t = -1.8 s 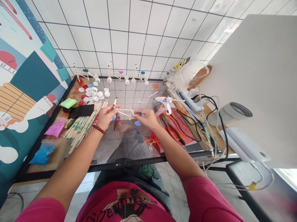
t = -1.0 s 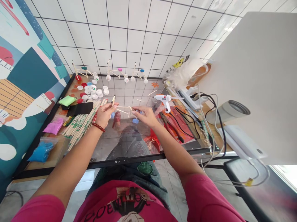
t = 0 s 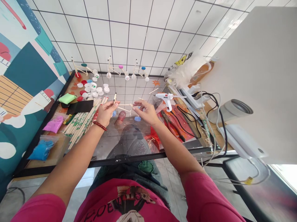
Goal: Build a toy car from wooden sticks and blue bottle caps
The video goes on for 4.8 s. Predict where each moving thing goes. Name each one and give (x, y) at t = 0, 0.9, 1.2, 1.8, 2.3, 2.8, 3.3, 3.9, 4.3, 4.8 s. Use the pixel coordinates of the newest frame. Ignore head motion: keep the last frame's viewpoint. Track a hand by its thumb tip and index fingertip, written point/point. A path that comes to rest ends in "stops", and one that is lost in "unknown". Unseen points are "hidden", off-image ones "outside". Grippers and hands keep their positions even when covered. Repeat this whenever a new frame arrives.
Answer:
right hand: (132, 108)/(133, 104) (135, 106)/(137, 104) (140, 107)/(141, 103) (133, 113)/(131, 108) (132, 113)/(131, 108) (133, 108)/(133, 108) (132, 112)/(134, 108) (133, 111)/(135, 109) stops

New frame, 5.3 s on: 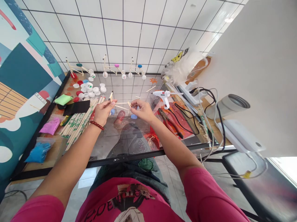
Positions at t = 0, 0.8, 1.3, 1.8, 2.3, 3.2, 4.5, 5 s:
left hand: (116, 102)/(116, 101) (120, 114)/(116, 100) (119, 112)/(116, 101) (120, 110)/(117, 101) (120, 110)/(116, 101) (120, 109)/(117, 103) (125, 107)/(125, 102) (124, 106)/(126, 106)
right hand: (130, 109)/(130, 108) (131, 110)/(131, 109) (131, 111)/(131, 109) (131, 111)/(131, 109) (131, 110)/(131, 102) (131, 113)/(128, 110) (130, 113)/(129, 110) (130, 113)/(129, 115)

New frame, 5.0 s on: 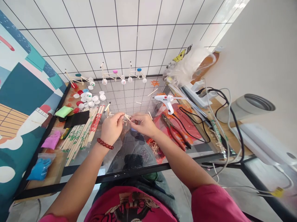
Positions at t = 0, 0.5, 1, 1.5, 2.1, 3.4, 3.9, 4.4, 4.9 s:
wooden stick fork with blue cap wheel: (132, 123) (132, 120) (132, 121) (132, 120) (132, 120) (131, 117) stops
right hand: (129, 123)/(129, 125) (128, 122)/(129, 124) (129, 121)/(129, 122) (129, 121)/(128, 112) (128, 120)/(127, 116) (128, 118)/(124, 116) (128, 118)/(124, 117) (128, 119)/(127, 111) (128, 118)/(126, 114)

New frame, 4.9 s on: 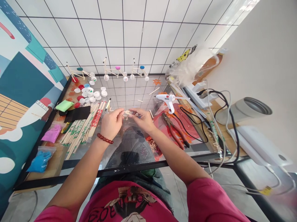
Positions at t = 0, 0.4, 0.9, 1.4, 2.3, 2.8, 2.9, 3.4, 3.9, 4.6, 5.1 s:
left hand: (122, 112)/(124, 110) (121, 112)/(123, 110) (121, 112)/(124, 111) (120, 113)/(124, 112) (121, 113)/(123, 113) (120, 112)/(122, 111) (121, 114)/(122, 108) (114, 115)/(107, 102) (116, 108)/(118, 112) (114, 108)/(116, 112) (114, 106)/(117, 110)

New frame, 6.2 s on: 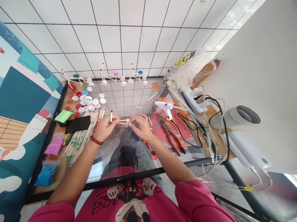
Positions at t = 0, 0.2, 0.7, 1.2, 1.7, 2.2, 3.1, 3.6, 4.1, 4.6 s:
wooden stick frame with handlebar and blue cap wheel: (115, 121) (114, 120) (115, 121) (116, 122) (117, 119) (118, 119) (109, 116) (112, 122) (111, 125) (111, 125)
wooden stick fork with blue cap wheel: (132, 122) (133, 122) (134, 120) (136, 119) (135, 119) (135, 119) (136, 123) (139, 120) stops
left hand: (119, 119)/(119, 121) (119, 120)/(119, 122) (119, 120)/(120, 122) (121, 120)/(120, 123) (121, 119)/(120, 118) (120, 119)/(120, 120) (112, 114)/(110, 116) (119, 121)/(118, 120) (121, 122)/(120, 122) (121, 123)/(121, 124)
right hand: (129, 124)/(130, 123) (128, 123)/(129, 124) (129, 122)/(127, 123) (129, 123)/(127, 124) (129, 123)/(128, 120) (134, 120)/(132, 121) (132, 124)/(131, 120) (128, 122)/(126, 123) (127, 123)/(125, 125) (126, 124)/(124, 126)

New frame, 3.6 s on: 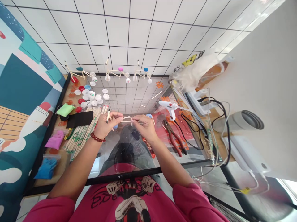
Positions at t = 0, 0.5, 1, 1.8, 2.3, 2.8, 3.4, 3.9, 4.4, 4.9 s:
wooden stick fork with blue cap wheel: (143, 118) (143, 120) (142, 120) (139, 122) (141, 124) (139, 119) (136, 121) stops
left hand: (123, 118)/(122, 117) (124, 120)/(124, 119) (125, 121)/(125, 121) (124, 121)/(121, 121) (119, 118)/(118, 117) (122, 120)/(120, 119) (124, 121)/(123, 122) (126, 121)/(123, 121) (126, 124)/(125, 124) (127, 123)/(127, 122)
right hand: (131, 119)/(129, 121) (130, 121)/(128, 122) (129, 122)/(127, 124) (135, 119)/(134, 117) (143, 125)/(143, 124) (140, 122)/(135, 122) (137, 125)/(132, 123) (136, 125)/(130, 124) (134, 126)/(129, 125) (132, 124)/(132, 124)

